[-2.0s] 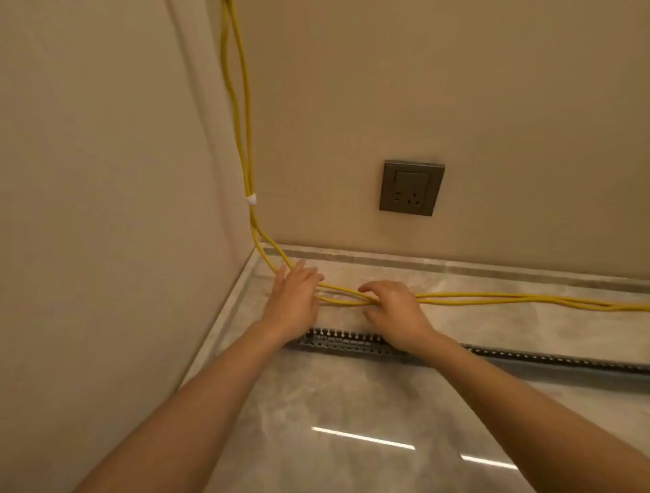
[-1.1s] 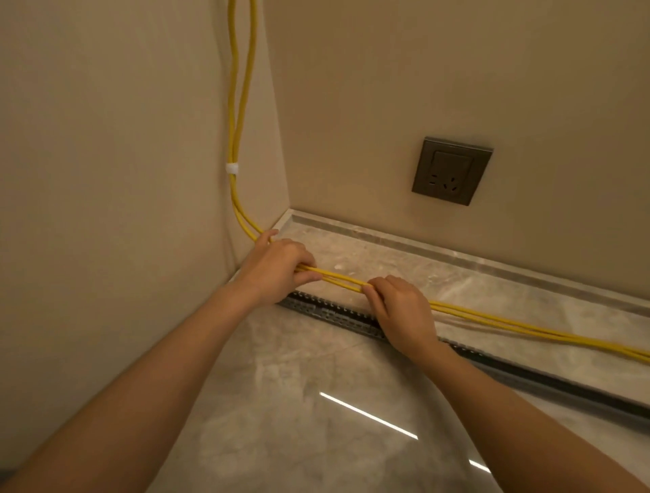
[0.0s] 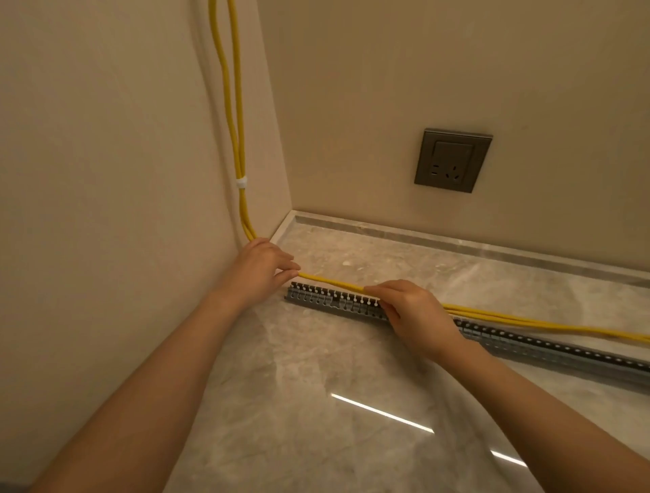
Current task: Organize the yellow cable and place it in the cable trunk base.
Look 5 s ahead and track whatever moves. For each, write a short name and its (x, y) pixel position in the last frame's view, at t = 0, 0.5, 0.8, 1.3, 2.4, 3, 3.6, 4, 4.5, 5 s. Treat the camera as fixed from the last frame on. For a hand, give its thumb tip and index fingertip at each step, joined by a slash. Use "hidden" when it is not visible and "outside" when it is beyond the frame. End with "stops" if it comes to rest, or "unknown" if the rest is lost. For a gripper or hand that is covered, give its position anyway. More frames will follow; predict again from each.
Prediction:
yellow cable: (333, 283) (328, 276) (323, 290) (333, 300) (389, 310) (389, 309) (390, 312) (389, 313) (381, 308) (381, 312)
left hand: (299, 265)/(302, 259) (294, 259)/(297, 256) (290, 274)/(293, 270) (290, 295)/(298, 293) (326, 309)/(309, 293) (327, 308)/(310, 291) (328, 308)/(312, 290) (331, 308)/(313, 291) (325, 296)/(305, 277) (308, 297)/(294, 274)
right hand: (383, 301)/(366, 287) (388, 302)/(361, 284) (379, 326)/(357, 304) (373, 325)/(363, 304) (452, 316)/(464, 307) (450, 311)/(449, 306) (451, 319)/(450, 318) (442, 321)/(444, 317) (457, 334)/(441, 314) (439, 332)/(430, 315)

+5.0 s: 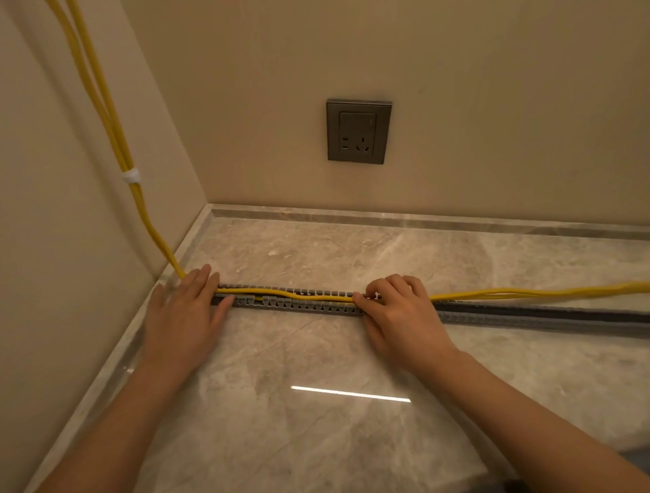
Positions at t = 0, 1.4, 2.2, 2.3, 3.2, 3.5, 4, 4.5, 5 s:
yellow cable: (310, 298) (396, 302) (428, 308) (432, 308) (442, 313) (442, 313) (467, 316) (542, 312) (577, 312)
left hand: (230, 296)/(213, 273) (392, 323)/(380, 315) (405, 332)/(400, 322) (409, 327)/(403, 317) (417, 324)/(410, 295) (406, 340)/(401, 310) (463, 356)/(442, 336) (538, 336)/(522, 313) (557, 329)/(554, 309)
right hand: (367, 308)/(358, 293) (411, 297)/(393, 289) (478, 308)/(497, 298) (488, 306)/(504, 301) (488, 331)/(482, 317) (492, 344)/(484, 317) (484, 342)/(486, 306) (561, 315)/(542, 303) (616, 322)/(602, 300)

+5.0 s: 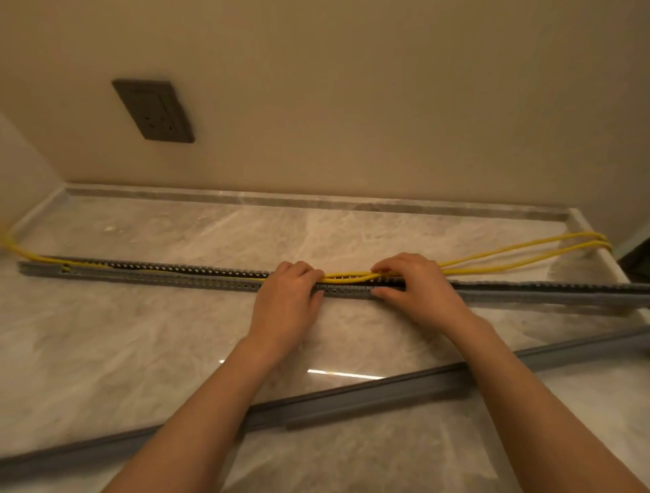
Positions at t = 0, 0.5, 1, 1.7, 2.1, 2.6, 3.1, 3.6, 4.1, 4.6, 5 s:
yellow cable: (340, 278) (344, 285) (349, 283) (377, 288) (411, 284) (438, 283) (433, 286) (422, 287) (423, 286) (431, 286) (440, 287)
left hand: (317, 293)/(320, 276) (326, 294)/(321, 294) (329, 290)/(329, 294) (368, 303)/(367, 282) (402, 285)/(387, 281) (410, 280)/(410, 282) (405, 287)/(406, 286) (383, 340)/(389, 320) (393, 341)/(389, 316) (399, 326)/(388, 314) (393, 334)/(387, 311)
right hand: (371, 287)/(370, 268) (374, 286)/(374, 281) (373, 281)/(371, 279) (394, 297)/(387, 279) (480, 285)/(473, 275) (500, 354)/(512, 338) (495, 347)/(490, 342) (533, 254)/(558, 232) outside/(600, 222) outside/(634, 217) outside

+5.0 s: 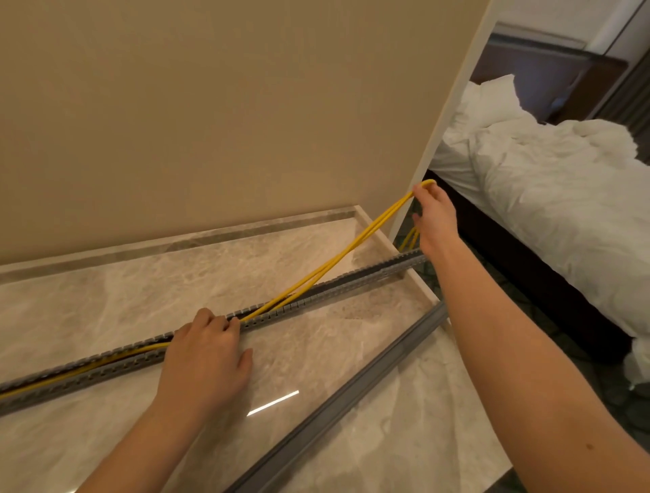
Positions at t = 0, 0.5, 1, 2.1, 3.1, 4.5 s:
yellow cable: (269, 306) (273, 308) (265, 310) (259, 317) (340, 282) (366, 271)
left hand: (237, 370)/(225, 350) (237, 378)/(223, 353) (239, 375)/(223, 350) (251, 363)/(234, 340) (337, 312)/(328, 289) (358, 316)/(355, 274)
right hand: (412, 185)/(411, 186) (428, 225)/(439, 223) (429, 254)/(440, 242) (300, 328)/(295, 307) (409, 285)/(403, 284) (433, 250)/(431, 249)

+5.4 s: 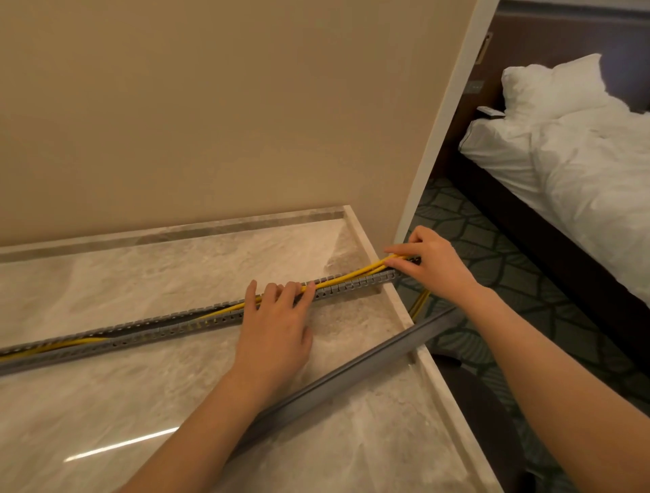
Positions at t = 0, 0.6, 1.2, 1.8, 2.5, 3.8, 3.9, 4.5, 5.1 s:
yellow cable: (320, 286) (315, 286) (287, 294) (304, 294) (370, 275) stops
left hand: (301, 334)/(305, 291) (301, 337)/(302, 290) (286, 325)/(285, 309) (293, 311)/(284, 312) (366, 328)/(360, 276) (375, 324)/(366, 269) stops
right hand: (388, 260)/(385, 245) (345, 299)/(333, 276) (302, 312)/(290, 280) (316, 299)/(304, 266) (431, 294)/(428, 253) (413, 270)/(394, 259) (406, 274)/(390, 261) (395, 271)/(392, 272) (393, 273)/(394, 275)

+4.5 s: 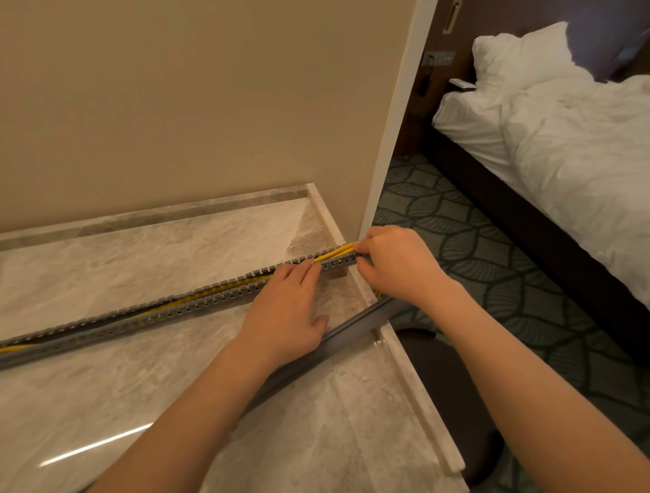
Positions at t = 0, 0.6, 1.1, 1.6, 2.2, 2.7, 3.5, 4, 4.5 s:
yellow cable: (325, 257) (327, 257) (325, 257) (326, 258) (325, 261) (161, 313) outside outside outside
left hand: (335, 306)/(324, 250) (336, 306)/(325, 249) (333, 306)/(325, 249) (332, 305)/(324, 249) (330, 311)/(324, 253) (275, 317)/(267, 263) outside outside outside
right hand: (356, 248)/(355, 250) (354, 250)/(357, 253) (369, 247)/(365, 245) (359, 257)/(362, 253) (338, 260)/(345, 259) (276, 277)/(276, 265) outside outside outside

